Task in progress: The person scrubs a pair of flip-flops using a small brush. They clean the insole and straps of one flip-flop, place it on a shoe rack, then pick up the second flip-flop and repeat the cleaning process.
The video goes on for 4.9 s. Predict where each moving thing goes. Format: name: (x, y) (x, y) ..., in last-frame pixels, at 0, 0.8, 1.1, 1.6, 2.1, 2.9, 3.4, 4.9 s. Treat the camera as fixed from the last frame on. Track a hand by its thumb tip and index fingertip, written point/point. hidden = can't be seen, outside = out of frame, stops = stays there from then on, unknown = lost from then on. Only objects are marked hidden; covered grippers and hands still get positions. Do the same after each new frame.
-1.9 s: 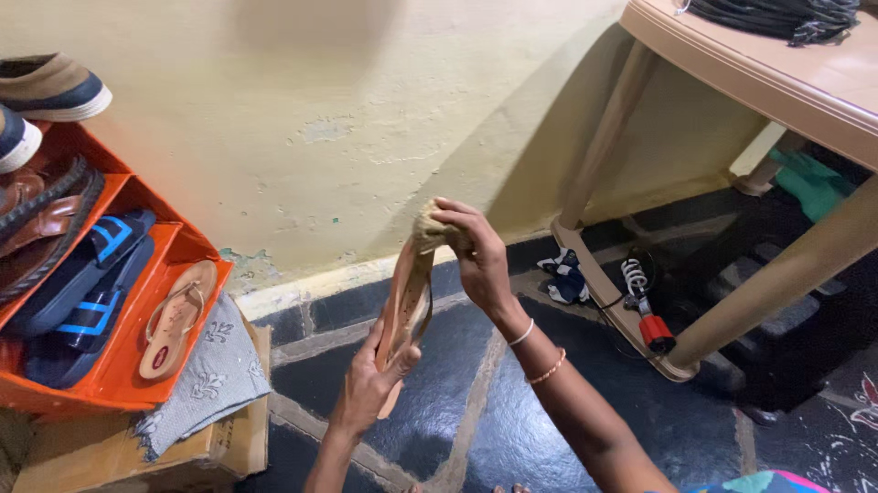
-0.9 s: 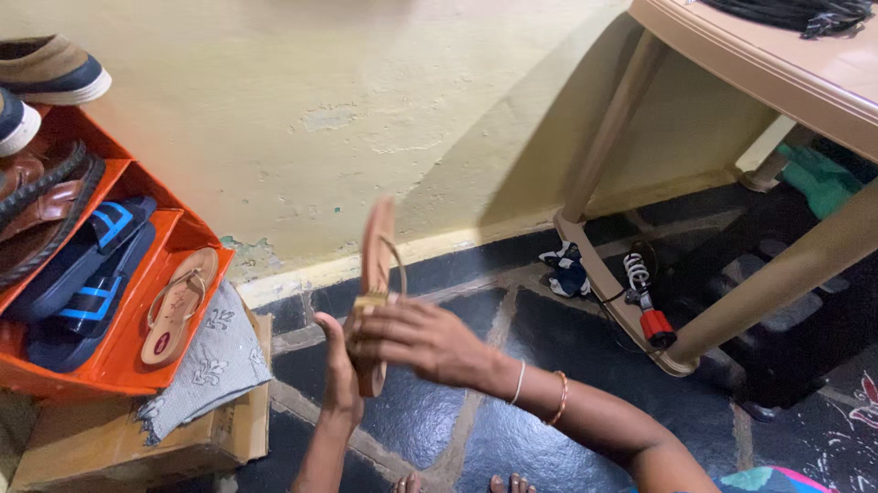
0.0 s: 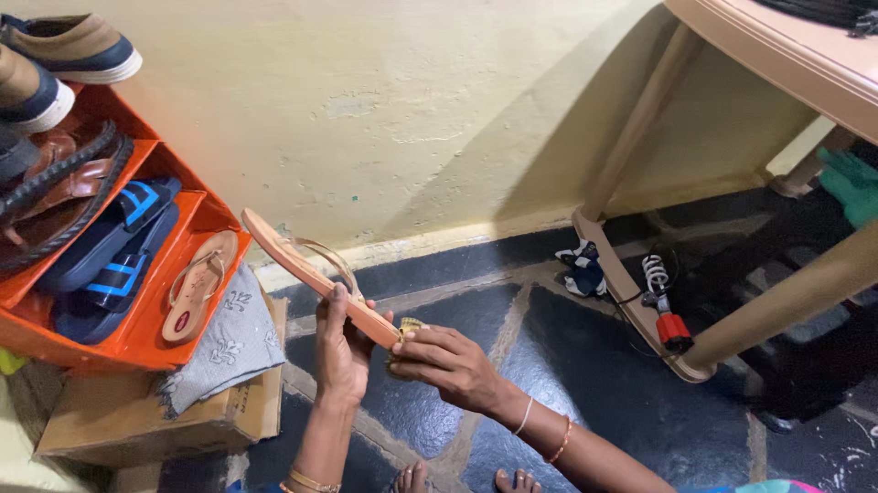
tan flip-flop with gold straps: (324, 282) (333, 277) (326, 277) (333, 283) (355, 293) (367, 264) (372, 259) (360, 257)
olive checked cloth: (406, 338) (390, 313) (401, 320) (388, 313) (403, 337) (398, 330) (386, 272) (358, 243)
left hand: (335, 293)/(343, 289) (357, 293)/(351, 279) (354, 294)/(344, 284) (352, 298)/(358, 293) (334, 296)/(380, 285) (345, 295)/(388, 280) (354, 302)/(382, 278) (346, 304)/(378, 273)
right hand: (414, 374)/(394, 369) (403, 345)/(383, 336) (407, 350)/(386, 336) (403, 349)/(383, 337) (415, 365)/(403, 362) (399, 385)/(388, 334) (376, 320)/(358, 277) (362, 300)/(358, 246)

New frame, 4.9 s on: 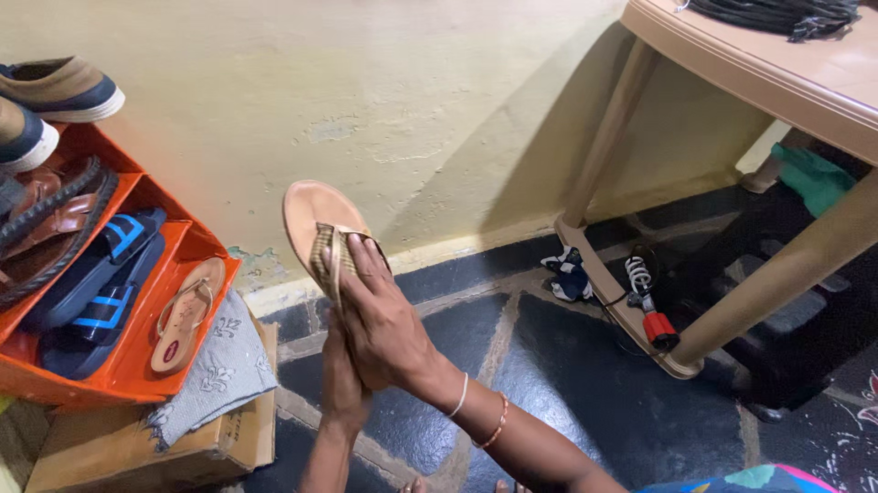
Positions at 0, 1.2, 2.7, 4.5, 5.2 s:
tan flip-flop with gold straps: (339, 271) (343, 282) (376, 302) (352, 293) (329, 288)
olive checked cloth: (333, 256) (335, 249) (387, 303) hidden (418, 307)
left hand: (327, 317)/(358, 286) (334, 322)/(362, 296) (355, 326)/(405, 318) (327, 311)/(377, 305) (302, 313)/(350, 293)
right hand: (341, 311)/(333, 259) (351, 304)/(333, 260) (459, 303)/(442, 280) unknown

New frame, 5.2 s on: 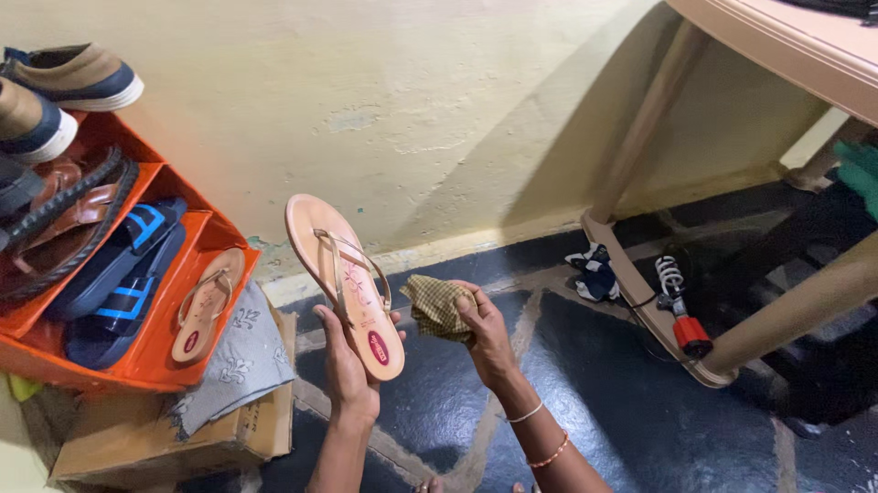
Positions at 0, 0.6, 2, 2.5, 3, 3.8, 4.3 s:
tan flip-flop with gold straps: (346, 285) (359, 278) (356, 280) (363, 289) (332, 285) (339, 280) (360, 284)
olive checked cloth: (438, 307) (436, 313) (387, 303) (423, 305) (412, 312) (426, 321) (412, 279)
left hand: (317, 312)/(368, 290) (377, 302)/(375, 285) (334, 311)/(369, 289) (398, 325)/(378, 293) (379, 323)/(348, 287) (394, 324)/(355, 285) (359, 319)/(380, 293)
right hand: (461, 302)/(449, 288) (454, 330)/(449, 279) (407, 337)/(390, 317) (439, 312)/(435, 289) (441, 324)/(434, 321) (427, 338)/(436, 302) (418, 304)/(419, 273)

